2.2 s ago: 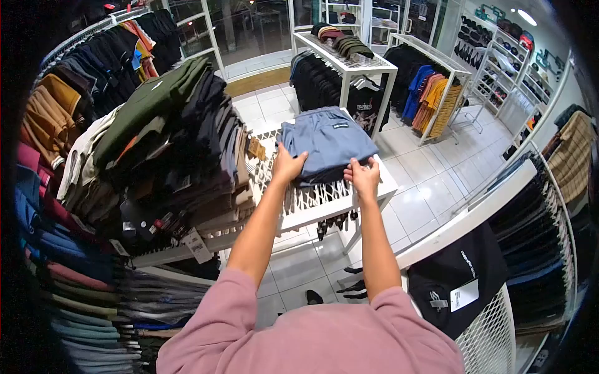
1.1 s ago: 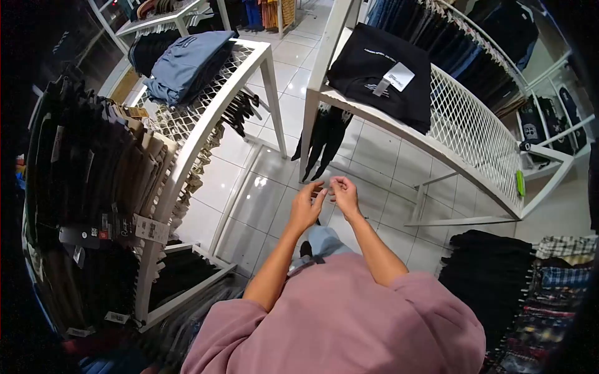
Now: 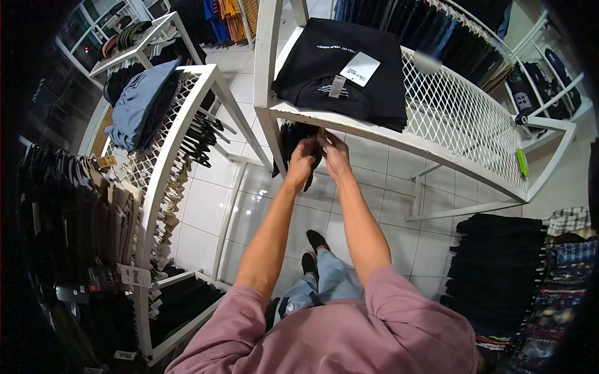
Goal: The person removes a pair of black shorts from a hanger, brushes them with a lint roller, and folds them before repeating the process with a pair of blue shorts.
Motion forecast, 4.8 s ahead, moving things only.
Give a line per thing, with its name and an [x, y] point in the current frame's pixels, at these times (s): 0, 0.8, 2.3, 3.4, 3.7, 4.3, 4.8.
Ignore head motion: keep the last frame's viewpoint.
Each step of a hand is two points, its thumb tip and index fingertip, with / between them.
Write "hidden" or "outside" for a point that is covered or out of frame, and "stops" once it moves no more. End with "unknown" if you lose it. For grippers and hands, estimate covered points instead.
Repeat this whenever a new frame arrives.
black drawstring shorts: [307, 150] [390, 272] [452, 136] [472, 136] stops
translucent white clip hanger: [318, 137] [397, 243] [468, 80] [476, 62] [393, 114] [218, 321] [195, 347]
left hand: [314, 160]/[317, 138] [353, 235]/[329, 191] [441, 60]/[431, 59] [426, 24]/[424, 24] [302, 101]/[308, 91] [218, 322]/[212, 316] [194, 356]/[191, 340]
right hand: [320, 136]/[318, 131] [441, 273]/[437, 267] [494, 89]/[486, 96] [516, 88]/[503, 82] [469, 125]/[441, 122] [240, 321]/[233, 313] [196, 345]/[194, 340]

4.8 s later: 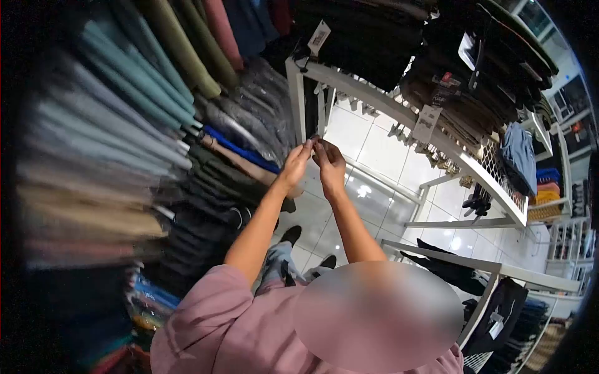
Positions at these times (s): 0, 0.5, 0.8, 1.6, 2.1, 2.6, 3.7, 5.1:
black drawstring shorts: outside outside outside outside outside outside outside [424, 364]
translucent white clip hanger: [314, 142] [318, 114] [329, 92] hidden hidden hidden hidden hidden
left hand: [309, 140]/[321, 139] [310, 114]/[322, 114] [318, 93]/[329, 93] [317, 140]/[325, 144] [383, 287]/[381, 284] outside outside/[496, 372] outside
right hand: [320, 146]/[318, 141] [317, 117]/[320, 118] [327, 94]/[331, 93] [327, 151]/[343, 150] [388, 355]/[395, 355] outside outside outside

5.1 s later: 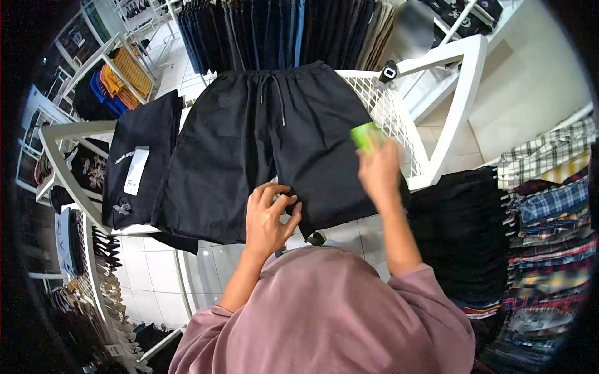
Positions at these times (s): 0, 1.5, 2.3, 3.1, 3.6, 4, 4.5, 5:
green lint brush: [369, 138] [327, 66] [225, 108] [178, 140] [215, 114] [267, 125] [277, 105] [169, 186]
left hand: [297, 207]/[291, 201] [295, 206]/[290, 200] [209, 210]/[179, 202] [213, 214]/[162, 207] [180, 219]/[162, 209] [200, 213]/[165, 207] [193, 213]/[169, 204] [195, 216]/[166, 208]
right hand: [361, 152]/[366, 132] [319, 77]/[321, 60] [232, 121]/[226, 102] [190, 147]/[180, 136] [221, 123]/[213, 107] [272, 139]/[264, 119] [278, 116]/[274, 93] [185, 196]/[165, 185]

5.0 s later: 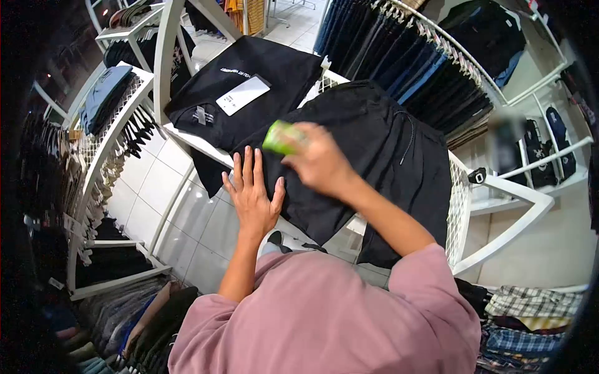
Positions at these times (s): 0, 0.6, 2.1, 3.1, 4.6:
black drawstring shorts: [360, 164] [360, 164] [360, 164] [369, 169] [313, 161]
green lint brush: [285, 139] [358, 151] [433, 261] [461, 227] [461, 227]
left hand: [280, 181]/[257, 152] [278, 181]/[257, 150] [379, 243]/[385, 217] [404, 275]/[417, 263] [240, 157]/[229, 149]
right hand: [290, 159]/[283, 136] [359, 170]/[361, 152] [423, 267]/[443, 257] [439, 269]/[445, 269] [371, 87]/[382, 88]

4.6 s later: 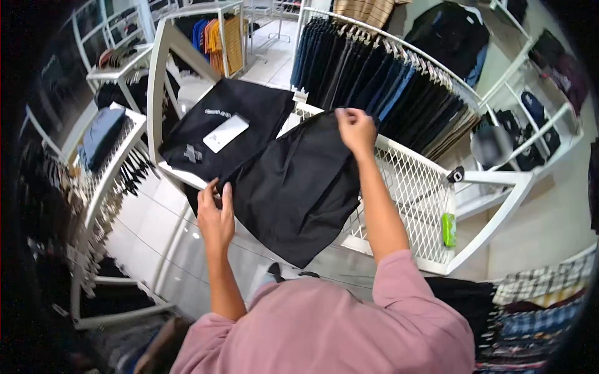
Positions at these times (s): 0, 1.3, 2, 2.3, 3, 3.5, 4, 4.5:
black drawstring shorts: [295, 187] [383, 200] stops
green lint brush: [448, 230] [448, 230] [367, 224] [429, 205] [404, 153] [396, 125] [362, 159] [373, 218]
left hand: [227, 187]/[217, 181] [325, 233]/[319, 209] [343, 228]/[352, 210] [341, 230]/[347, 209] [342, 235]/[342, 206] stops
right hand: [336, 111]/[347, 110] [446, 143]/[461, 140] [356, 237]/[371, 208] [419, 211]/[439, 195] [398, 165]/[402, 147] [392, 135]/[397, 117] [358, 174]/[356, 152] [370, 232]/[374, 208]

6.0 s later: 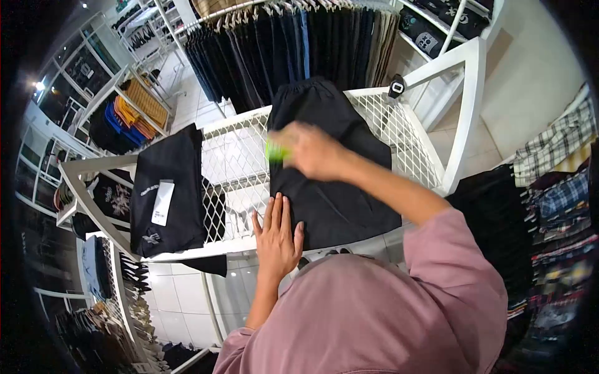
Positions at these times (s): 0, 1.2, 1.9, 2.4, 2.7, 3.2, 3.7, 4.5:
black drawstring shorts: [329, 168] [329, 168] [319, 110] [309, 106] [313, 105] [332, 179] stops
green lint brush: [279, 150] [424, 166] [424, 166] [424, 166] [424, 166] [415, 162] [339, 136] [401, 165]
left hand: [299, 225]/[283, 199] [277, 257]/[292, 223] [266, 86]/[248, 99] [285, 116]/[276, 120] [277, 123]/[267, 128] [309, 209]/[301, 187] [315, 215]/[292, 186] [315, 215]/[292, 186]
right hand: [286, 163]/[272, 140] [405, 222]/[382, 202] [352, 75]/[371, 76] [334, 105]/[347, 96] [353, 114]/[363, 110] [408, 167]/[419, 145] [344, 148]/[343, 121] [395, 177]/[402, 154]

